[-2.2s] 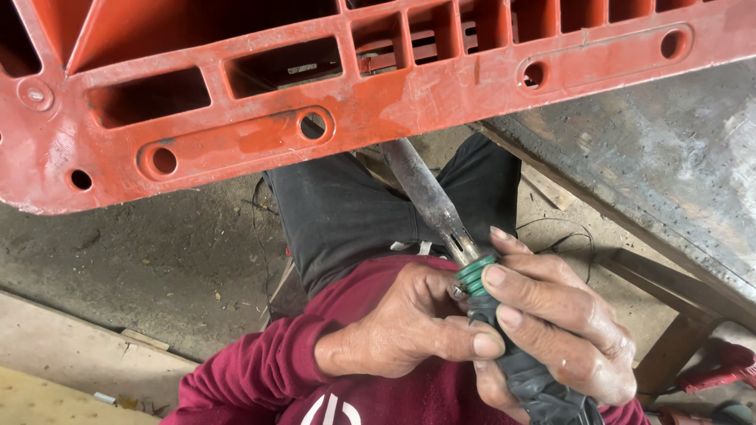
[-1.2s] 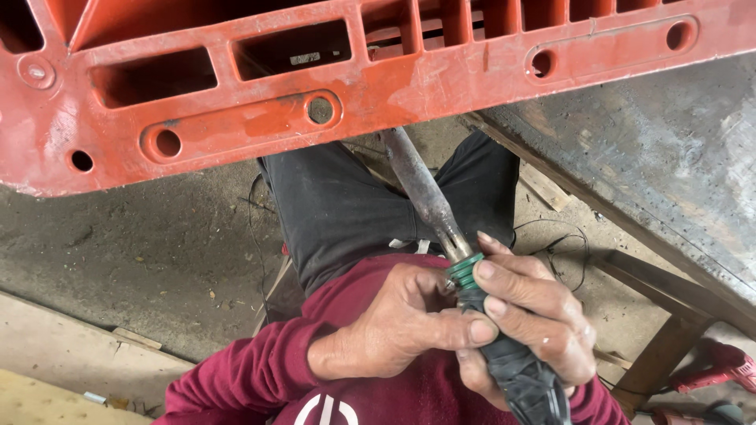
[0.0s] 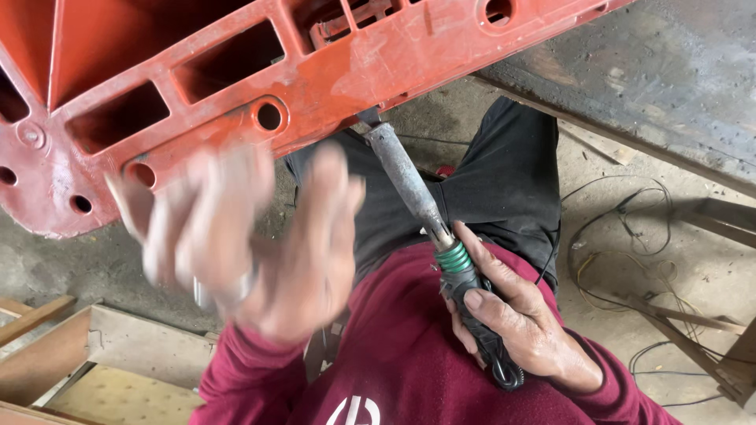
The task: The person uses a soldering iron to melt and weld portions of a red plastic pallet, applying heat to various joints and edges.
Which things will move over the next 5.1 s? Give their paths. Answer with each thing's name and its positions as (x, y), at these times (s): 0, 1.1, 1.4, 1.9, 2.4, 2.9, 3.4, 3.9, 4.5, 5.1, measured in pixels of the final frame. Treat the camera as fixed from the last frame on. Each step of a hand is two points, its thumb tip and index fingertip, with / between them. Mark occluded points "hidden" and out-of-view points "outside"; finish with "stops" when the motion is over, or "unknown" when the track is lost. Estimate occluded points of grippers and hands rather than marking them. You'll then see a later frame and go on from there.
soldering iron with green and black taped handle: (442, 240) (456, 248) (447, 241) (463, 223) (488, 207) (510, 217) (526, 199) (534, 197) (466, 234) (497, 205)
red plastic pallet: (248, 65) (252, 21) (262, 17) (270, 7) (257, 17) (260, 9) (257, 20) (267, 18) (258, 16) (248, 5)
left hand: (358, 183)/(328, 164) (320, 96)/(285, 10) (330, 101)/(295, 8) (338, 97)/(308, 5) (324, 103)/(290, 11) (338, 98)/(305, 8) (339, 100)/(310, 8) (332, 94)/(310, 8) (333, 90)/(300, 11) (325, 97)/(290, 8)
right hand: (475, 299)/(459, 228) (492, 305)/(468, 239) (474, 295)/(458, 233) (489, 281)/(483, 207) (518, 276)/(521, 191) (553, 288)/(543, 215) (571, 272)/(552, 202) (584, 258)/(565, 203) (501, 288)/(489, 231) (534, 259)/(526, 187)

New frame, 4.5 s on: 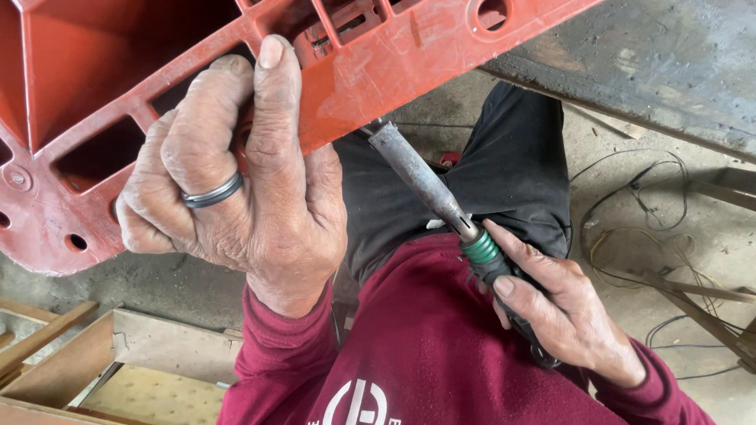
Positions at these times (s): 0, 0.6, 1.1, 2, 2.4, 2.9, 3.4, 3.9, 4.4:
soldering iron with green and black taped handle: (467, 231) (495, 201) (477, 203) (463, 148) (476, 199) (506, 188) (484, 219) (466, 220) (441, 243)
red plastic pallet: (224, 47) (215, 38) (207, 46) (204, 49) (194, 46) (211, 42) (222, 36) (195, 42) (191, 36)
left hand: (305, 108)/(261, 39) (297, 115)/(252, 36) (289, 116)/(242, 39) (263, 106)/(233, 43) (267, 111)/(234, 46) (282, 121)/(242, 47) (303, 150)/(247, 58) (292, 161)/(234, 61) (297, 130)/(243, 57)
right hand: (505, 284)/(490, 227) (534, 253)/(524, 180) (512, 256)/(507, 181) (520, 218)/(507, 127) (537, 261)/(516, 182) (551, 271)/(536, 170) (513, 290)/(506, 200) (501, 279)/(495, 208) (493, 281)/(444, 239)

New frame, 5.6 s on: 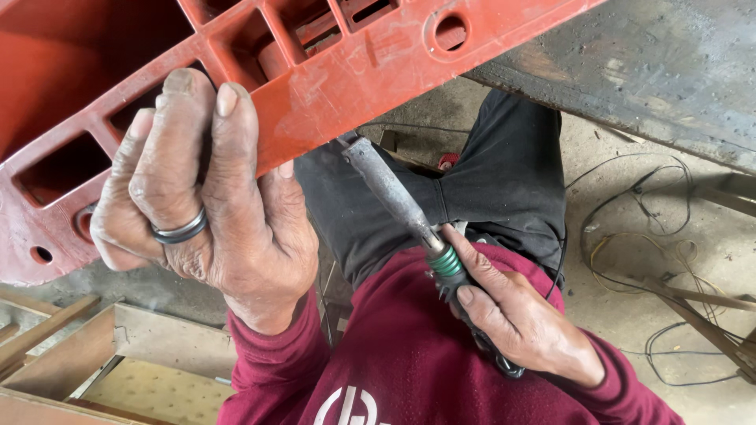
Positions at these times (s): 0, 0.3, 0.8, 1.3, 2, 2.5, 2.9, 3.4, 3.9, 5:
soldering iron with green and black taped handle: (432, 243) (438, 236) (484, 220) (484, 228) (562, 227) (608, 204) outside outside outside outside
red plastic pallet: (213, 59) (215, 50) (249, 83) (249, 83) (249, 83) (249, 83) outside outside outside outside
left hand: (286, 151)/(229, 85) (275, 142)/(229, 81) (291, 204)/(272, 201) (319, 130)/(336, 123) (457, 168)/(465, 173) (735, 118)/outside unknown
right hand: (465, 295)/(452, 228) (464, 294)/(464, 215) (499, 266)/(504, 211) (507, 274)/(506, 221) (546, 289)/(551, 243) (591, 273)/(593, 223) (748, 241)/(754, 177) outside outside (719, 58)/outside

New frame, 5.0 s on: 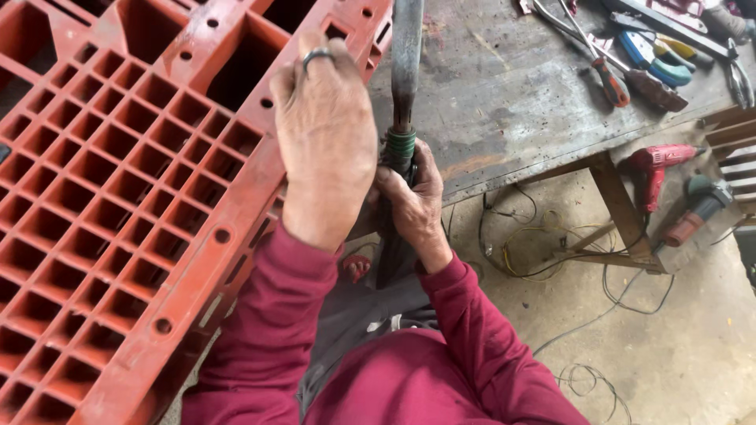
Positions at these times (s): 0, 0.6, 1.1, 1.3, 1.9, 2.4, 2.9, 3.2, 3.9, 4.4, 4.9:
soldering iron with green and black taped handle: (402, 120) (435, 292) (391, 309) (393, 308) (383, 307) (383, 307) (383, 309) (382, 307) (382, 310) stops
red plastic pallet: (136, 177) (170, 220) (176, 250) stops
left hand: (347, 85)/(332, 63) (246, 258)/(209, 242) (394, 337)/(403, 318) (404, 343)/(411, 319) (405, 330)/(409, 311) (405, 331)/(410, 312) (404, 333)/(410, 312) (404, 331)/(409, 310) (403, 330)/(412, 309) (403, 333)/(413, 311) (409, 330)/(415, 322)
right hand: (379, 169)/(391, 140) (427, 323)/(433, 294) (420, 352)/(411, 306) (419, 351)/(410, 305) (411, 359)/(401, 302) (408, 354)/(398, 302) (411, 348)/(399, 303) (408, 345)/(396, 301) (409, 347)/(393, 298) (409, 347)/(393, 298) (416, 342)/(405, 304)

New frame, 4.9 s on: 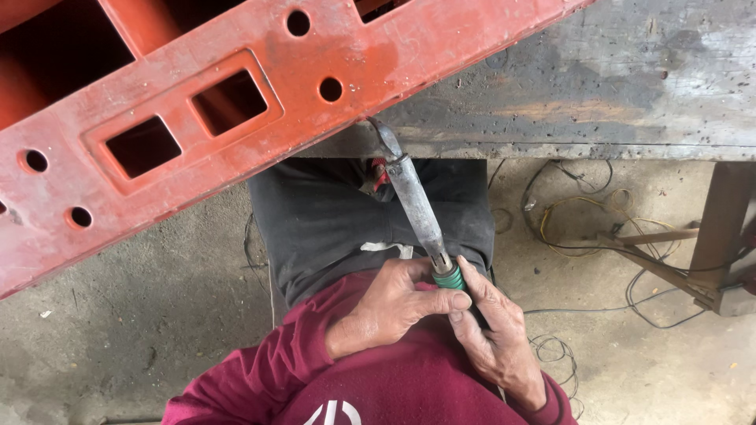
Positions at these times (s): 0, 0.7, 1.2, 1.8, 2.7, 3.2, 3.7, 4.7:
soldering iron with green and black taped handle: (441, 260) (435, 260) (456, 266) (443, 264) (398, 278) (381, 269) (371, 264) (447, 265)
left hand: (463, 301)/(466, 287) (454, 299)/(458, 287) (463, 316)/(490, 276) (460, 315)/(487, 295) (364, 345)/(444, 317) (333, 328)/(414, 311) (320, 333)/(398, 312) (453, 333)/(498, 294)
right hand: (456, 308)/(464, 262) (446, 306)/(454, 255) (498, 334)/(460, 285) (500, 346)/(481, 317) (373, 388)/(393, 364) (373, 341)/(367, 328) (367, 349)/(406, 309) (455, 388)/(491, 336)

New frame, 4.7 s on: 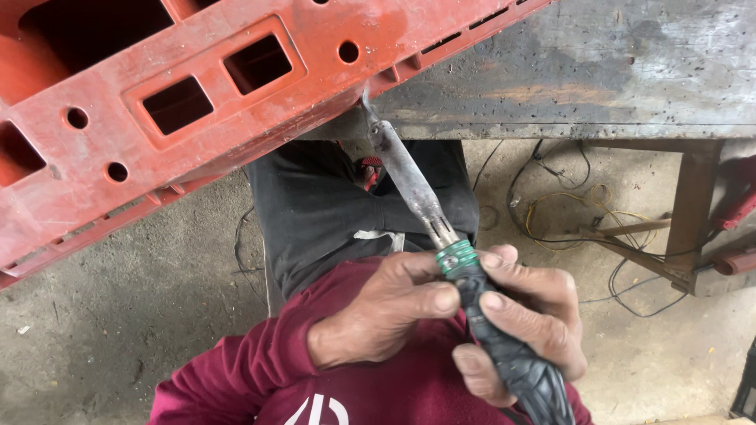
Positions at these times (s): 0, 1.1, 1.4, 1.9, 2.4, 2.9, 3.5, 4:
soldering iron with green and black taped handle: (444, 236) (416, 243) (416, 243) (428, 262) (452, 255) (429, 249) stops
left hand: (453, 296)/(494, 266) (432, 287)/(448, 261) (430, 288)/(450, 260) (444, 314)/(463, 286) (467, 311)/(491, 282) (447, 295)/(459, 274) (444, 298)/(458, 278) (450, 293)/(460, 278)
right hand: (457, 348)/(488, 297) (422, 337)/(456, 284) (416, 337)/(451, 286) (439, 353)/(475, 309) (466, 351)/(505, 320) (442, 347)/(476, 307) (445, 350)/(478, 306) (451, 346)/(482, 300)

